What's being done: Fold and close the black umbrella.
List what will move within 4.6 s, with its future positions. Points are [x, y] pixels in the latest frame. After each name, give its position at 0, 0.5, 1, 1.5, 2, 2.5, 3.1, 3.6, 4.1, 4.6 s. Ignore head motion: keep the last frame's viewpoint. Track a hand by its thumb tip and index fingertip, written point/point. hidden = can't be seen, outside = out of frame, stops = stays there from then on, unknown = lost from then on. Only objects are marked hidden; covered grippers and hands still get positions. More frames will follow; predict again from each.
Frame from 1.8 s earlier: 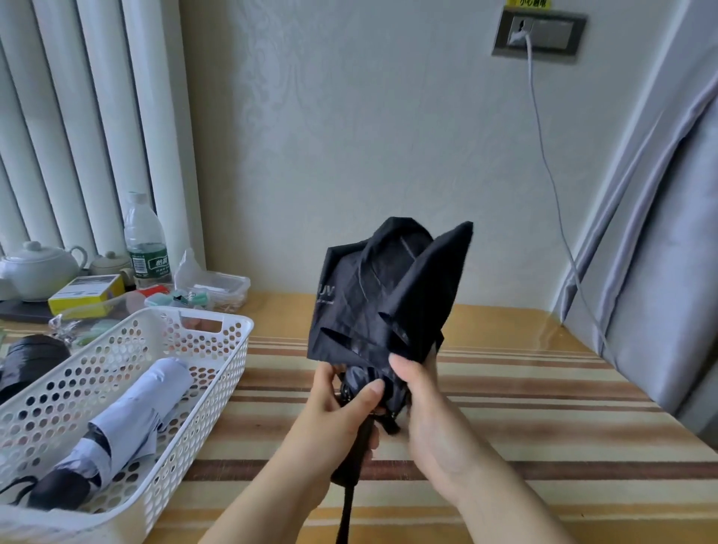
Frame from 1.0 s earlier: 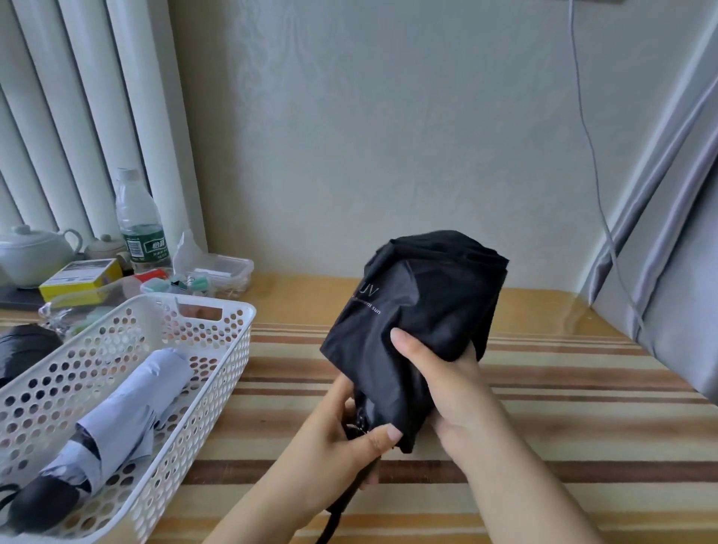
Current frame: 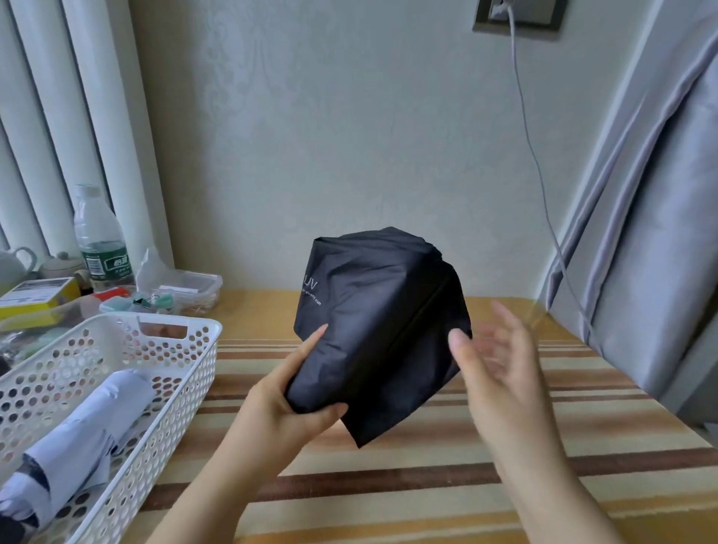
black folding umbrella: [376, 331] [370, 348] [382, 360] [377, 361] [374, 359] [372, 359] [372, 359] [369, 342] [386, 357] [389, 358]
left hand: [346, 413]/[334, 328] [339, 437]/[340, 383] [358, 453]/[359, 395] [343, 428]/[339, 382] [340, 422]/[325, 383] [344, 421]/[331, 392] [337, 436]/[338, 370] [328, 421]/[320, 348] [345, 435]/[323, 343] [352, 449]/[353, 381]
right hand: [443, 329]/[484, 294] [444, 312]/[446, 310] [414, 295]/[398, 297] [449, 341]/[449, 324] [506, 362]/[487, 270] [426, 375]/[432, 403] [460, 407]/[442, 422] [492, 348]/[474, 336] [451, 281]/[421, 329] [425, 280]/[416, 275]

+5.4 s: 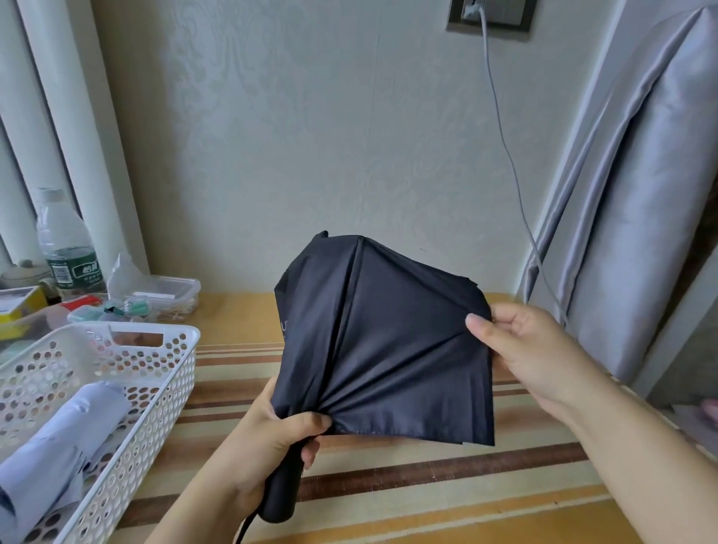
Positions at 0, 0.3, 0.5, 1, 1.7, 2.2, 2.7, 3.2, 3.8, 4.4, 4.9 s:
black folding umbrella: [359, 348] [356, 348] [364, 353] [383, 365] [396, 391] [373, 372] [387, 360] [400, 332] [375, 328] [365, 326] [374, 323]
left hand: [330, 438]/[317, 399] [329, 438]/[313, 405] [337, 441]/[330, 406] [343, 479]/[356, 450] [397, 479]/[383, 483] [377, 443]/[361, 456] [405, 443]/[375, 404] [414, 425]/[376, 341] [361, 417]/[344, 385] [365, 427]/[346, 394] [372, 439]/[367, 420]
right hand: [463, 319]/[445, 322] [445, 341]/[428, 340] [475, 289]/[417, 316] [382, 343]/[378, 347] [385, 308]/[378, 294] [379, 355]/[435, 329] [389, 348]/[407, 349] [385, 322]/[418, 331] [427, 305]/[430, 275] [414, 333]/[409, 343] [358, 378]/[368, 382]

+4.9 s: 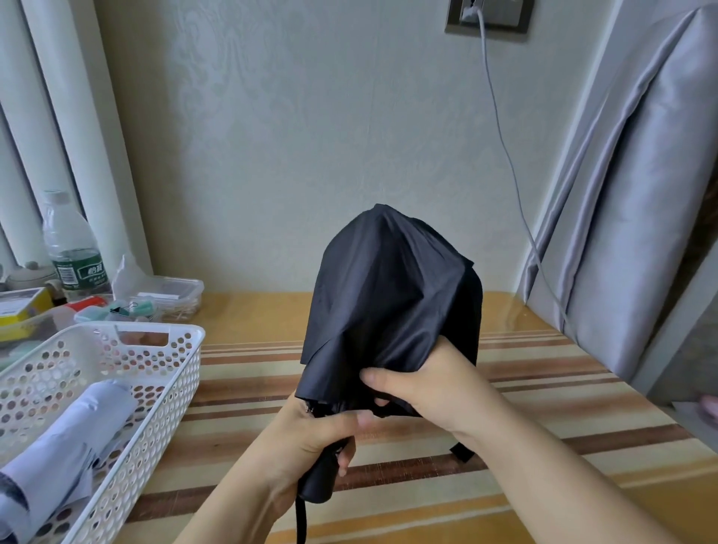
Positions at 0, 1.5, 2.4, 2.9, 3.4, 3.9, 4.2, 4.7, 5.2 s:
black folding umbrella: [376, 320] [387, 337] [391, 336] [398, 355] [394, 353] [391, 320] [392, 319] [380, 328] [378, 328]
left hand: [376, 432]/[369, 415] [352, 420]/[348, 342] [363, 402]/[352, 387] [402, 428]/[376, 420] [402, 410]/[376, 419] [403, 418]/[323, 328] [411, 428]/[367, 333] [376, 409]/[349, 369] [371, 406]/[356, 388]
right hand: [361, 373]/[371, 377] [423, 257]/[431, 285] [491, 228]/[450, 258] [373, 335]/[362, 278] [360, 330]/[410, 261] [397, 323]/[479, 257] [388, 333]/[485, 267] [432, 274]/[464, 228] [398, 333]/[397, 324]

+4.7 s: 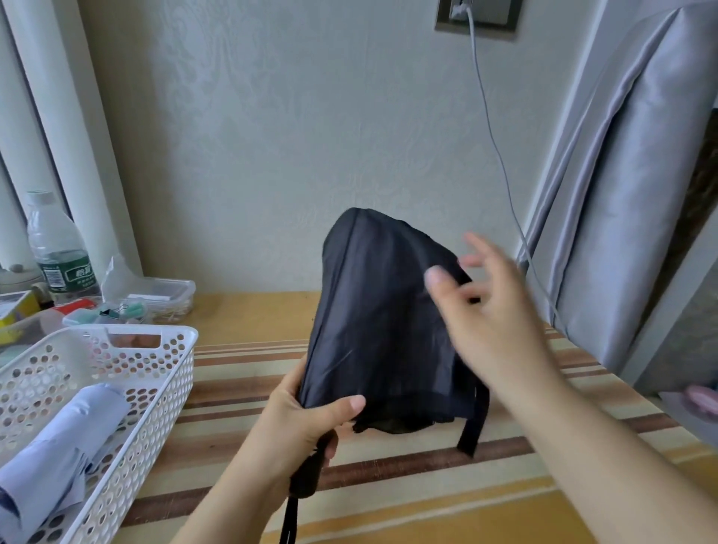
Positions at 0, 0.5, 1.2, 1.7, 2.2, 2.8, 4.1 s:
black folding umbrella: [376, 325] [374, 325] [361, 320] [370, 328] [358, 328] [351, 316] [387, 346]
left hand: [374, 405]/[346, 366] [369, 402]/[353, 385] [369, 425]/[346, 394] [330, 428]/[332, 351] [316, 415]/[325, 350] [318, 395]/[305, 322] [398, 432]/[386, 393]
right hand: [427, 270]/[458, 224] [394, 329]/[393, 321] [395, 319]/[403, 302] [427, 280]/[414, 254] [462, 284]/[436, 247] [433, 319]/[417, 330] [351, 320]/[316, 289]

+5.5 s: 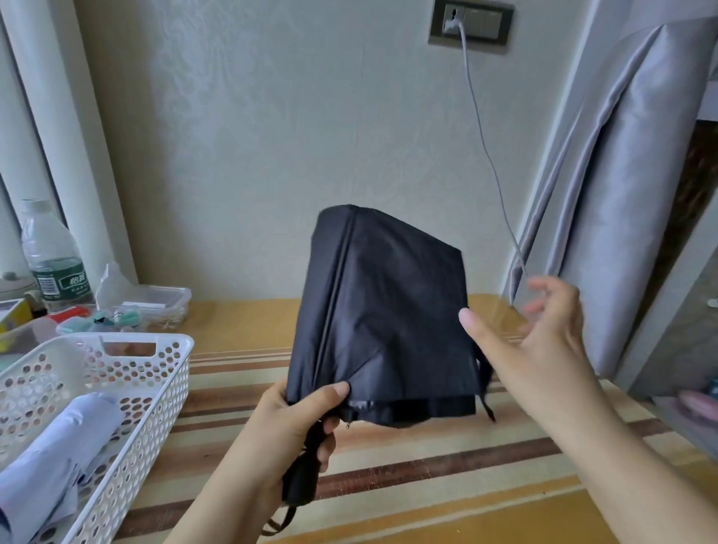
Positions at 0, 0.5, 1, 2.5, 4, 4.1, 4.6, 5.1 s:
black folding umbrella: [370, 325] [347, 326] [351, 313] [350, 322] [359, 330] [352, 337] [390, 363] [372, 339]
left hand: [354, 394]/[328, 409] [344, 385]/[347, 383] [359, 400]/[340, 398] [319, 396]/[308, 370] [341, 440]/[331, 412] [372, 434]/[354, 417] [364, 372]/[369, 426] [340, 372]/[358, 395]
right hand: [462, 315]/[517, 277] [380, 361]/[387, 362] [336, 420]/[360, 376] [445, 272]/[444, 302] [375, 311]/[373, 286] [317, 347]/[314, 299] [363, 283]/[366, 294] [342, 325]/[393, 337]

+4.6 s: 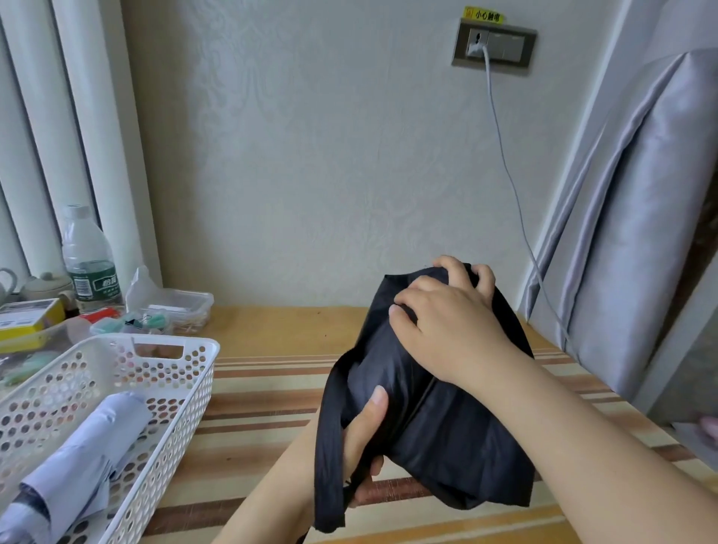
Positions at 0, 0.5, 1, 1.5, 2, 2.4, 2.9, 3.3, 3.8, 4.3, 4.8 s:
black folding umbrella: [415, 376] [396, 351] [412, 344] [417, 320] [413, 332] [402, 322] [391, 334] [377, 335] [375, 335] [361, 331] [355, 339]
left hand: [395, 384]/[392, 438] [365, 383]/[379, 406] [326, 395]/[340, 390] [441, 430]/[381, 345] [433, 448]/[408, 368] [411, 437]/[396, 384] [385, 442]/[364, 399] [361, 419]/[343, 397] [377, 440]/[336, 384] [345, 419]/[322, 379] [337, 419]/[313, 376]
right hand: [390, 297]/[391, 307] [370, 337]/[415, 350] [409, 342]/[426, 330] [408, 329]/[434, 314] [399, 334]/[434, 313] [365, 317]/[417, 298] [461, 282]/[474, 290] [455, 358]/[455, 272] [464, 299]/[457, 295] [453, 294]/[459, 303] [452, 327]/[435, 314]

